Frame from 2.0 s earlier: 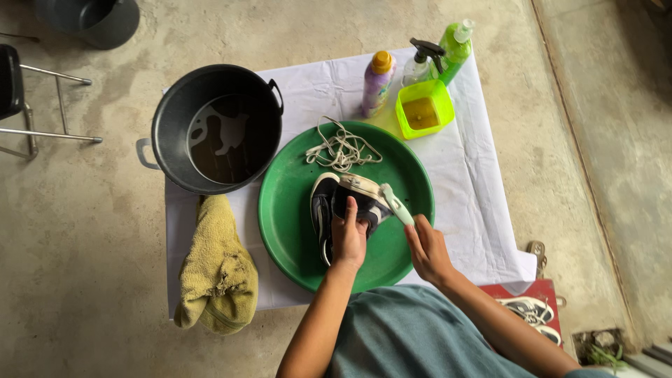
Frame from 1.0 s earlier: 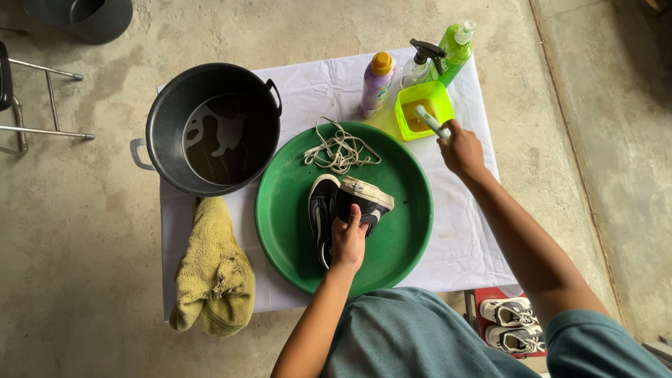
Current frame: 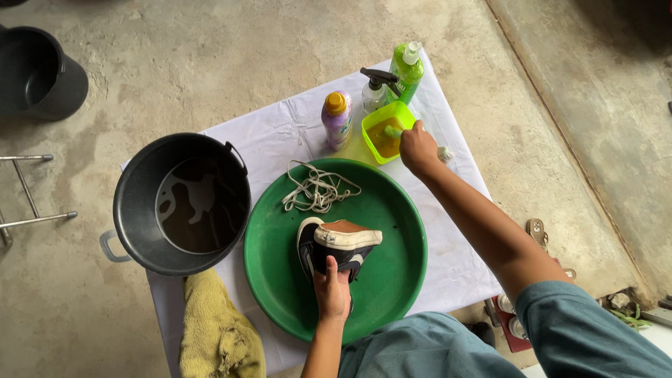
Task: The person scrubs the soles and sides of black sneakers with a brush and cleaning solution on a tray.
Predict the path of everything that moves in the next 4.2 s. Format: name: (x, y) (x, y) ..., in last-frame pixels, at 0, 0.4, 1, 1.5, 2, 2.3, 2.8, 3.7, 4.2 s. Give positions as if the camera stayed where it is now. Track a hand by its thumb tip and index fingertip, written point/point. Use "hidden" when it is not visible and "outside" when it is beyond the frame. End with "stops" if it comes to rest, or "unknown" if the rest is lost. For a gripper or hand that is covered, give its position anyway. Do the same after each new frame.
black sneaker with white sole: (344, 248) (346, 250) (347, 254) (345, 259) (349, 261) (353, 264) (357, 264) (365, 266) (363, 265)
pale green scrub brush: (412, 140) (406, 143) (402, 219) (387, 273) (396, 261) (415, 256) (418, 265) (418, 273) (415, 277)
left hand: (328, 259)/(330, 238) (329, 261)/(332, 240) (324, 264)/(335, 242) (326, 269)/(340, 248) (333, 273)/(341, 251) (340, 277)/(347, 256) (348, 282)/(348, 260) (366, 284)/(366, 262) (359, 280)/(362, 260)
right hand: (406, 141)/(408, 143) (402, 142)/(402, 143) (401, 225)/(403, 214) (389, 285)/(383, 263) (396, 266)/(394, 252) (410, 257)/(412, 244) (413, 265)/(411, 256) (416, 277)/(409, 265) (412, 282)/(404, 270)

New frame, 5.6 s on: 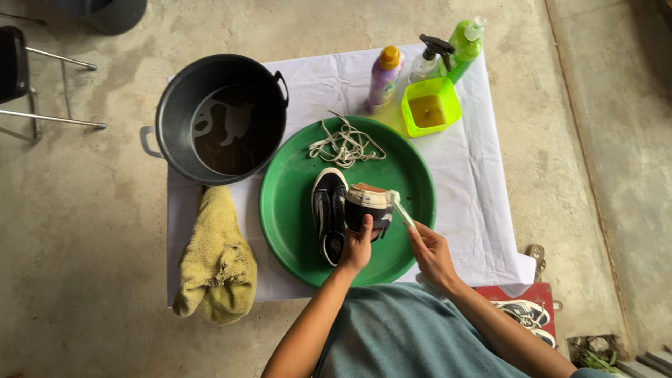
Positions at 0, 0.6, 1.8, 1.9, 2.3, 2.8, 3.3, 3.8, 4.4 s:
black sneaker with white sole: (369, 208) (367, 203) (374, 202) (379, 208) (376, 209) (376, 207) (376, 204) (359, 197) (355, 202)
pale green scrub brush: (413, 226) (413, 235) (418, 246) (421, 251) (423, 258) (418, 251) (415, 223) (392, 235) (402, 223)
left hand: (368, 218)/(375, 208) (364, 204)/(370, 204) (378, 204)/(379, 199) (385, 216)/(382, 203) (377, 212)/(378, 205) (376, 214)/(365, 198) (375, 204)/(363, 212) (344, 195)/(345, 199) (334, 199)/(333, 207)
right hand: (411, 232)/(403, 224) (412, 242)/(412, 227) (418, 255)/(420, 236) (417, 252)/(420, 232) (417, 261)/(418, 242) (414, 253)/(414, 234) (415, 234)/(413, 213) (388, 243)/(382, 221) (399, 224)/(399, 208)

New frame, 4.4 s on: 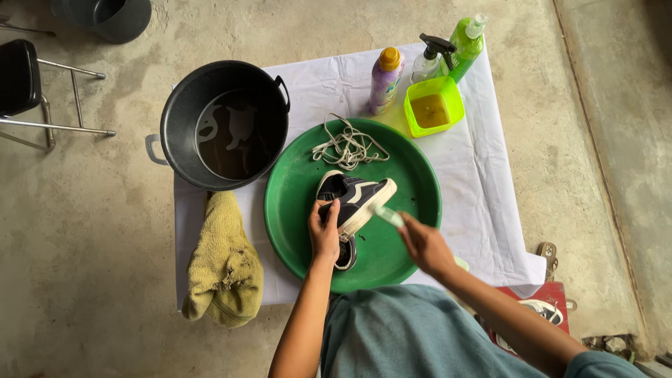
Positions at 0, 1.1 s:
left hand: (335, 201)/(335, 210) (338, 223)/(299, 212)

